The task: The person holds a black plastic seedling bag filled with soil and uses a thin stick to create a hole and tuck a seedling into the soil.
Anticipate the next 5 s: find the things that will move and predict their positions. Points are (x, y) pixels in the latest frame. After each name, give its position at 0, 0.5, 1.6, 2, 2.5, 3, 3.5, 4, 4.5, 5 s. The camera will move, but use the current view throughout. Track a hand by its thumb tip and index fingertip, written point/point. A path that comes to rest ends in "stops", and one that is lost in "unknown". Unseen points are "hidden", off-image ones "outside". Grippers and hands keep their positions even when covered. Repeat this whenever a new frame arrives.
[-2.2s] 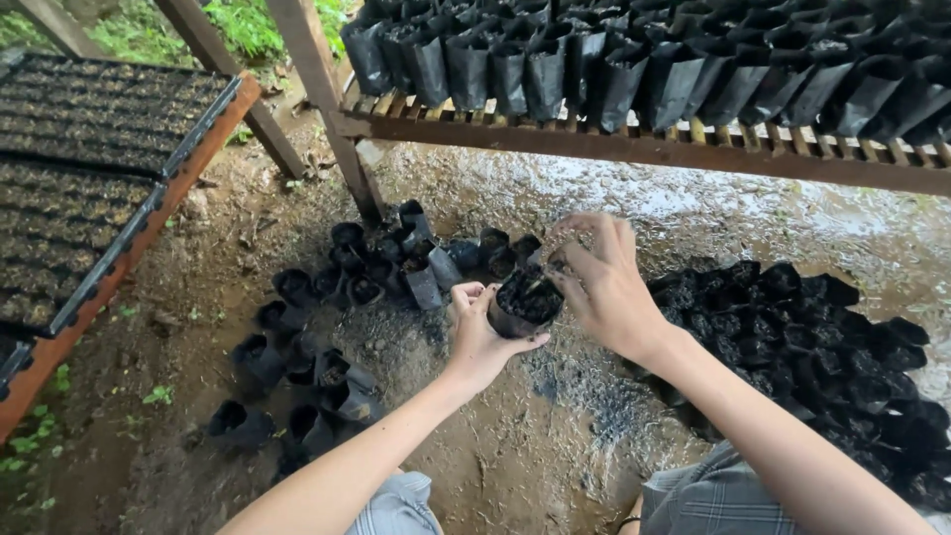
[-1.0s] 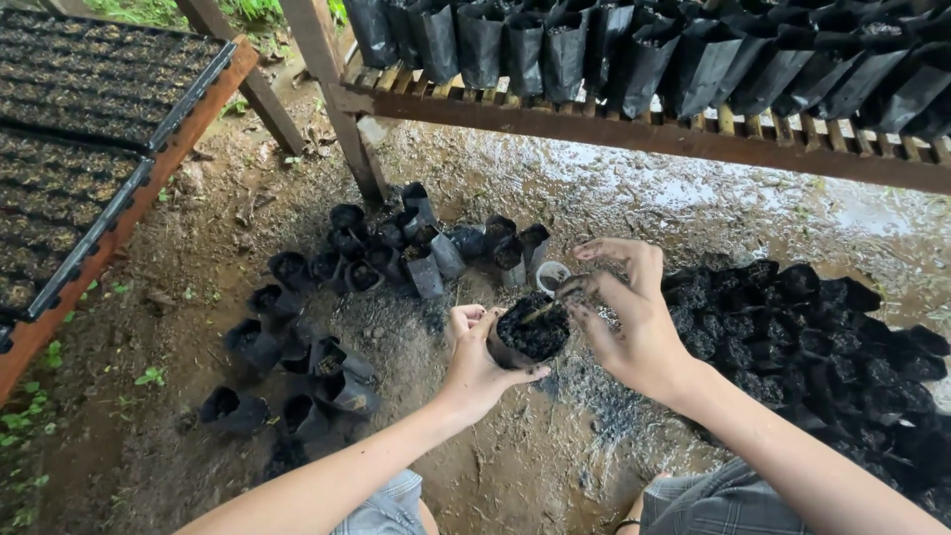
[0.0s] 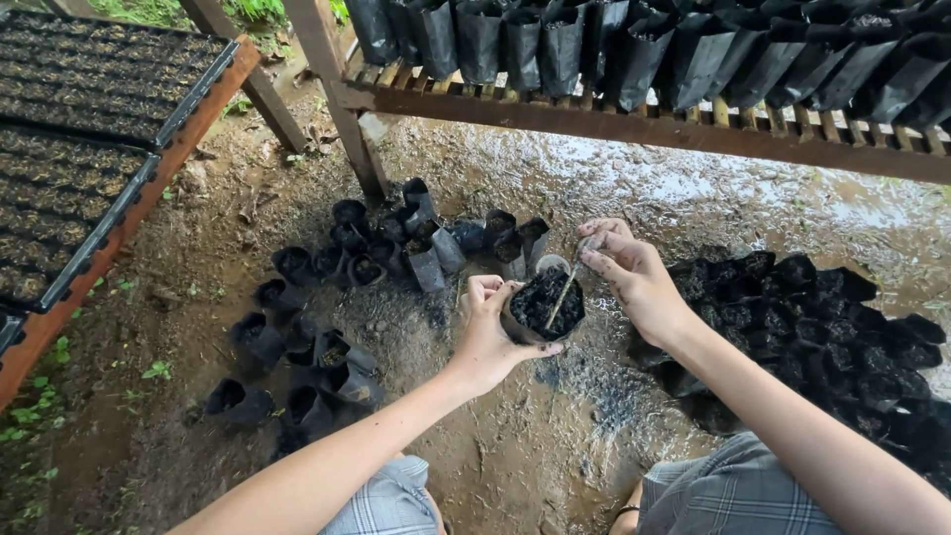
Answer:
soil-filled black seedling bag: (542, 306) (546, 312) (539, 284) (540, 289) (546, 294) (553, 297) (550, 297) (546, 289) (550, 303) (552, 297)
thin wooden stick: (565, 291) (561, 287) (565, 260) (564, 275) (581, 249) (565, 268) (567, 274) (564, 273) (563, 284) (572, 273)
left hand: (562, 351)/(525, 294) (563, 358)/(529, 309) (557, 318)/(525, 280) (559, 322)/(524, 289) (566, 322)/(531, 287) (566, 326)/(534, 288) (568, 327)/(533, 292) (568, 318)/(530, 287) (576, 330)/(539, 296) (573, 331)/(534, 298)
right hand: (583, 257)/(577, 259) (576, 262)/(585, 267) (563, 273)/(574, 268) (591, 260)/(594, 257) (618, 228)/(615, 241) (596, 245)/(596, 254) (574, 264)/(585, 272) (587, 264)/(587, 267) (571, 269)/(577, 274) (599, 240)/(608, 245)

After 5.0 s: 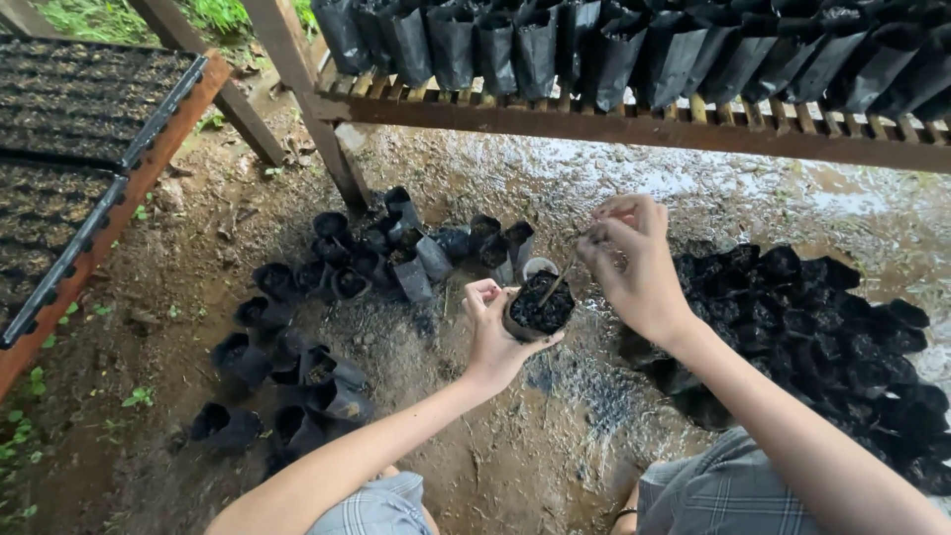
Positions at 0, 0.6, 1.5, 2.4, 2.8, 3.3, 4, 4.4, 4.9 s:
soil-filled black seedling bag: (539, 306) (534, 321) (532, 298) (539, 293) (530, 307) (526, 297) (518, 296) (517, 301) (508, 303)
thin wooden stick: (557, 282) hidden hidden (560, 272) (553, 276) (543, 281) (537, 279) (534, 278) (543, 264)
left hand: (562, 341)/(521, 307) (558, 349)/(522, 314) (562, 326)/(517, 302) (565, 323)/(522, 299) (561, 331)/(521, 305) (556, 326)/(515, 301) (543, 326)/(504, 298) (540, 332)/(504, 300) (530, 334)/(492, 302)
right hand: (583, 247)/(592, 252) (541, 291)/(550, 294) (552, 281)/(558, 275) (583, 241)/(592, 248) (546, 288)/(551, 288) (553, 272)/(560, 272) (566, 258)/(575, 256) (554, 265)/(553, 251) (550, 277)/(559, 268)

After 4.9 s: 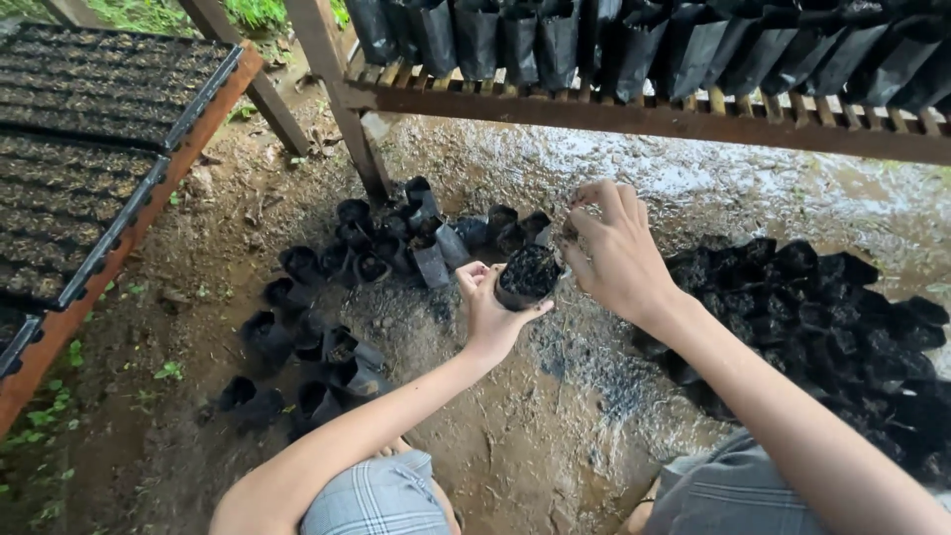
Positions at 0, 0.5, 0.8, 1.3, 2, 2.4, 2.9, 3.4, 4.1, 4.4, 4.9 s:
soil-filled black seedling bag: (528, 278) (527, 271) (518, 264) (559, 259) (738, 295) (859, 393) outside outside (921, 483) stops
left hand: (549, 306)/(512, 277) (550, 301)/(513, 273) (540, 285)/(506, 262) (570, 280)/(547, 252) (743, 325)/(727, 286) (865, 417)/(857, 377) (922, 475)/(940, 441) (894, 482)/(928, 467) (881, 479)/(917, 468) (878, 475)/(907, 458) (876, 474)/(895, 457)
right hand: (570, 248)/(578, 240) (595, 209)/(602, 211) (621, 228)/(626, 220) (575, 305)/(577, 301) (755, 310)/(760, 333) (877, 422)/(871, 435) outside outside (936, 502)/(922, 508) (935, 504)/(939, 511) (945, 513)/(948, 523)

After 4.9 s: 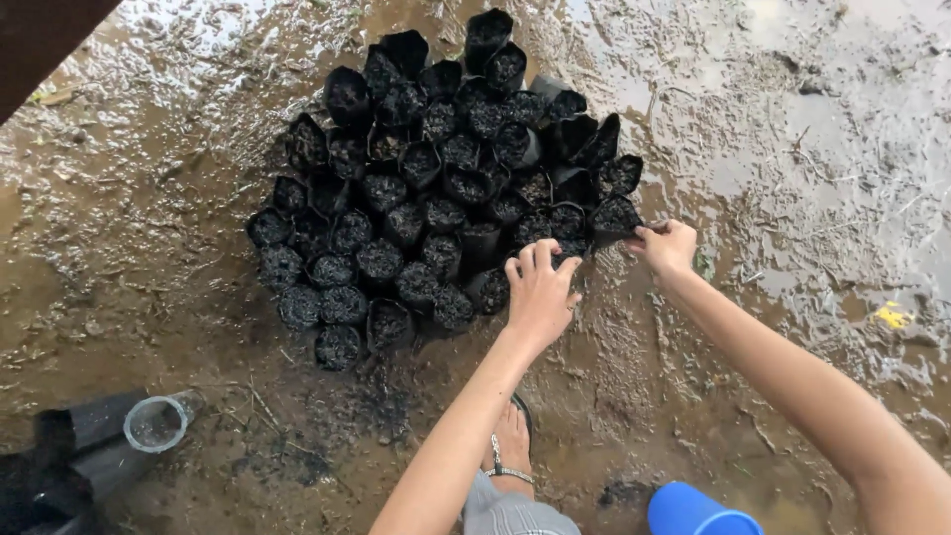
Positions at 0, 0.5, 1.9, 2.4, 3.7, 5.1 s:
left hand: (575, 301)/(574, 268) (582, 292)/(593, 255) (441, 325)/(419, 318) outside outside outside
right hand: (640, 231)/(647, 233) (610, 232)/(620, 228) (464, 230)/(473, 250) (229, 370)/(129, 403) outside outside

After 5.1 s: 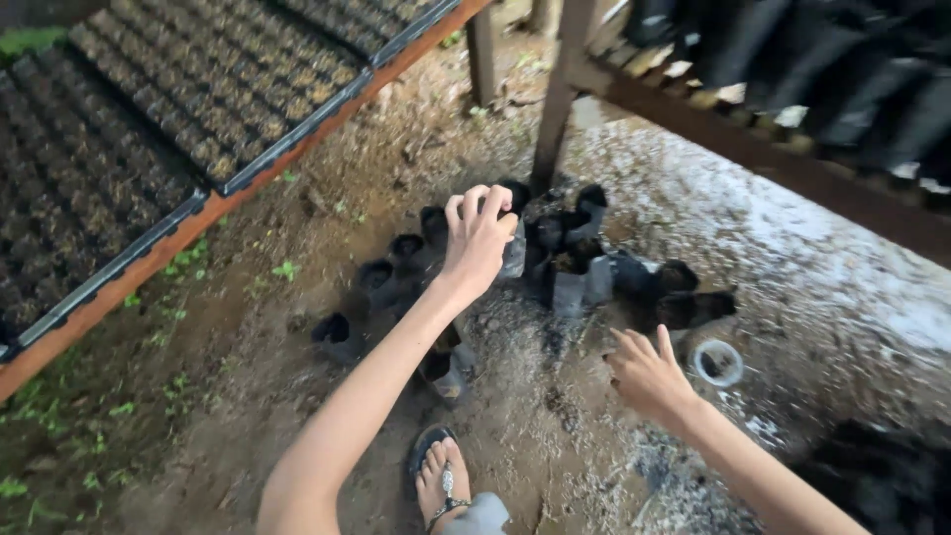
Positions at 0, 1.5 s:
black plastic seedling bag: (508, 247) (681, 483)
left hand: (507, 236)/(503, 234) (685, 459)/(692, 458)
right hand: (622, 388)/(612, 361) (719, 439)/(748, 479)

